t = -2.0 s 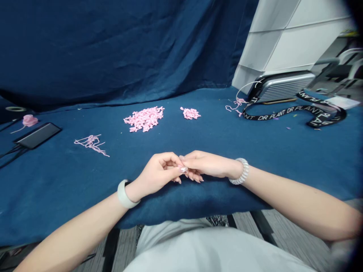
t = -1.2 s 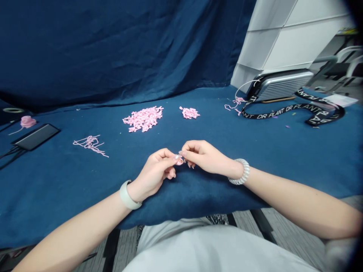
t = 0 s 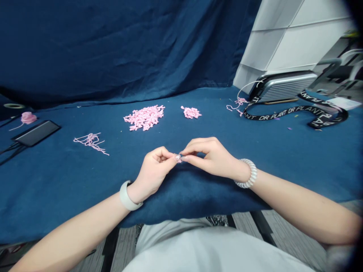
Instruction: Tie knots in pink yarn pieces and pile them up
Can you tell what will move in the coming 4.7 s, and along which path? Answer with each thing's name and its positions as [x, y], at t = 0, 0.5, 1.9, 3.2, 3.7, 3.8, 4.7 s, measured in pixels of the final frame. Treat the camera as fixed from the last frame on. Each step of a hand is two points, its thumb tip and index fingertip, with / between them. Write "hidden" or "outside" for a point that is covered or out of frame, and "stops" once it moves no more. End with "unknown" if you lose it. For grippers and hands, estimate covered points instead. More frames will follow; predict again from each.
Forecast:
left hand: [180, 158]/[173, 162] [182, 160]/[176, 166] [175, 152]/[172, 154] [179, 157]/[176, 151] [177, 154]/[177, 150] [179, 157]/[178, 150] [178, 154]/[174, 157]
right hand: [185, 159]/[180, 157] [185, 162]/[180, 163] [185, 166]/[184, 167] [178, 152]/[178, 154] stops

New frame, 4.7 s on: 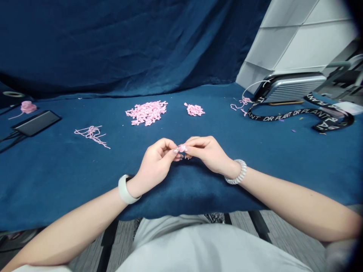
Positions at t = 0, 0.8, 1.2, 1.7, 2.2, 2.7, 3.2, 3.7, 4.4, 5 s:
knotted pink yarn piece: [182, 149] [182, 148] [180, 148] [182, 151] [183, 151] [181, 149] [186, 134] [190, 110] hidden hidden
left hand: [181, 150]/[177, 153] [182, 149]/[181, 149] [178, 146]/[176, 152] [182, 148]/[179, 157] [181, 147]/[178, 155] [180, 148]/[180, 153] [174, 145]/[175, 143] [174, 145]/[175, 142] [157, 131]/[159, 127] [81, 131]/[75, 134]
right hand: [183, 150]/[179, 151] [183, 149]/[183, 153] [184, 144]/[183, 152] [180, 151]/[186, 159] [184, 142]/[181, 155] [180, 150]/[184, 156] [188, 133]/[190, 139] [192, 105]/[193, 109] [191, 107]/[197, 103] [193, 110]/[197, 102]

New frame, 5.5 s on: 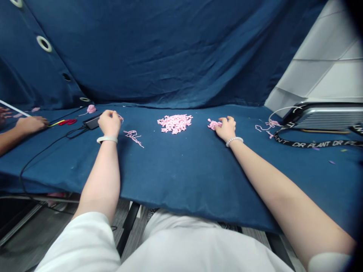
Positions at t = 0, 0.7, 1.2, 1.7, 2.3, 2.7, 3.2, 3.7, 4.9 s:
pink yarn strand: hidden [150, 111] [202, 158] [216, 142] [205, 160] [206, 156] [226, 146] [221, 150] [207, 167]
right hand: [215, 126]/[219, 120] [185, 113]/[186, 104] [208, 140]/[205, 147] [263, 121]/[253, 139] [215, 148]/[213, 149] [211, 160]/[210, 168] [277, 119]/[251, 135] [249, 126]/[246, 121] [211, 152]/[209, 147]

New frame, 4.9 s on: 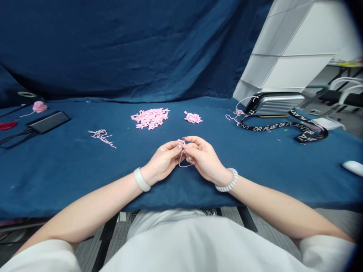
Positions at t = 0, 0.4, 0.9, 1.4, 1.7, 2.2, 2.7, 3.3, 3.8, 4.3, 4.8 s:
pink yarn strand: [182, 161] [182, 163] [183, 165] [183, 165] [182, 165] [179, 160] [176, 150] [177, 156] [179, 154] [181, 155] [183, 156]
left hand: [183, 146]/[184, 145] [184, 149]/[188, 147] [184, 149]/[184, 150] [182, 144]/[181, 151] [182, 143]/[180, 149] [179, 141]/[179, 143] [174, 137]/[174, 141] [176, 140]/[176, 143] [176, 139]/[176, 142] [182, 144]/[181, 148] [186, 148]/[185, 154]
right hand: [184, 145]/[184, 140] [182, 151]/[179, 139] [181, 153]/[178, 140] [178, 155]/[178, 141] [179, 153]/[179, 142] [178, 152]/[175, 153] [175, 154]/[179, 167] [180, 161]/[180, 163] [186, 151]/[187, 154] [188, 146]/[190, 151] [186, 145]/[188, 149]

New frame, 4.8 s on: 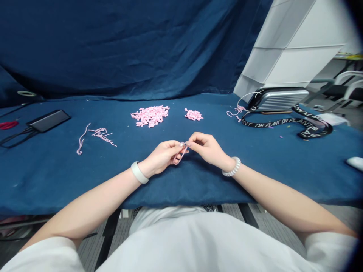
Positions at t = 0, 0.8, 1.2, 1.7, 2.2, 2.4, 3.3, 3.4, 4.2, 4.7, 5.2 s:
left hand: [186, 145]/[185, 152] [190, 148]/[187, 154] [190, 148]/[188, 156] [187, 145]/[185, 152] [185, 141]/[182, 148] [182, 139]/[181, 145] [185, 142]/[183, 149] [186, 143]/[184, 152] [189, 149]/[184, 156] [188, 146]/[184, 153] [188, 145]/[185, 154]
right hand: [186, 143]/[189, 147] [188, 144]/[186, 146] [186, 143]/[190, 149] [188, 136]/[187, 142] [181, 151]/[183, 152] [184, 144]/[187, 148] [189, 142]/[191, 149] [188, 142]/[190, 148] [188, 142]/[188, 146] [184, 147]/[178, 145] [184, 144]/[184, 146]

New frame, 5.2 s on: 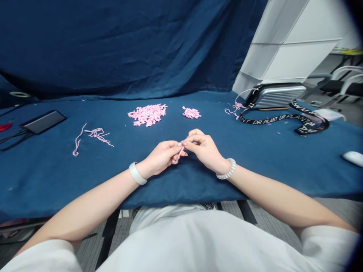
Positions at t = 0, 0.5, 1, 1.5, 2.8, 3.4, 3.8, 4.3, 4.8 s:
pink yarn strand: [181, 150] [185, 147] [185, 146] [184, 143] [181, 139] [179, 141] [180, 142] [182, 146] [182, 147]
left hand: [185, 144]/[183, 152] [189, 151]/[189, 153] [189, 150]/[188, 154] [186, 146]/[183, 151] [181, 145]/[182, 143] [178, 139]/[177, 139] [180, 140]/[180, 141] [184, 147]/[182, 151] [184, 149]/[183, 151]
right hand: [182, 143]/[182, 145] [185, 138]/[185, 143] [184, 138]/[183, 142] [185, 137]/[184, 140] [182, 140]/[183, 147] [181, 141]/[182, 145] [183, 141]/[182, 144] [185, 142]/[184, 145] [186, 143]/[184, 146]

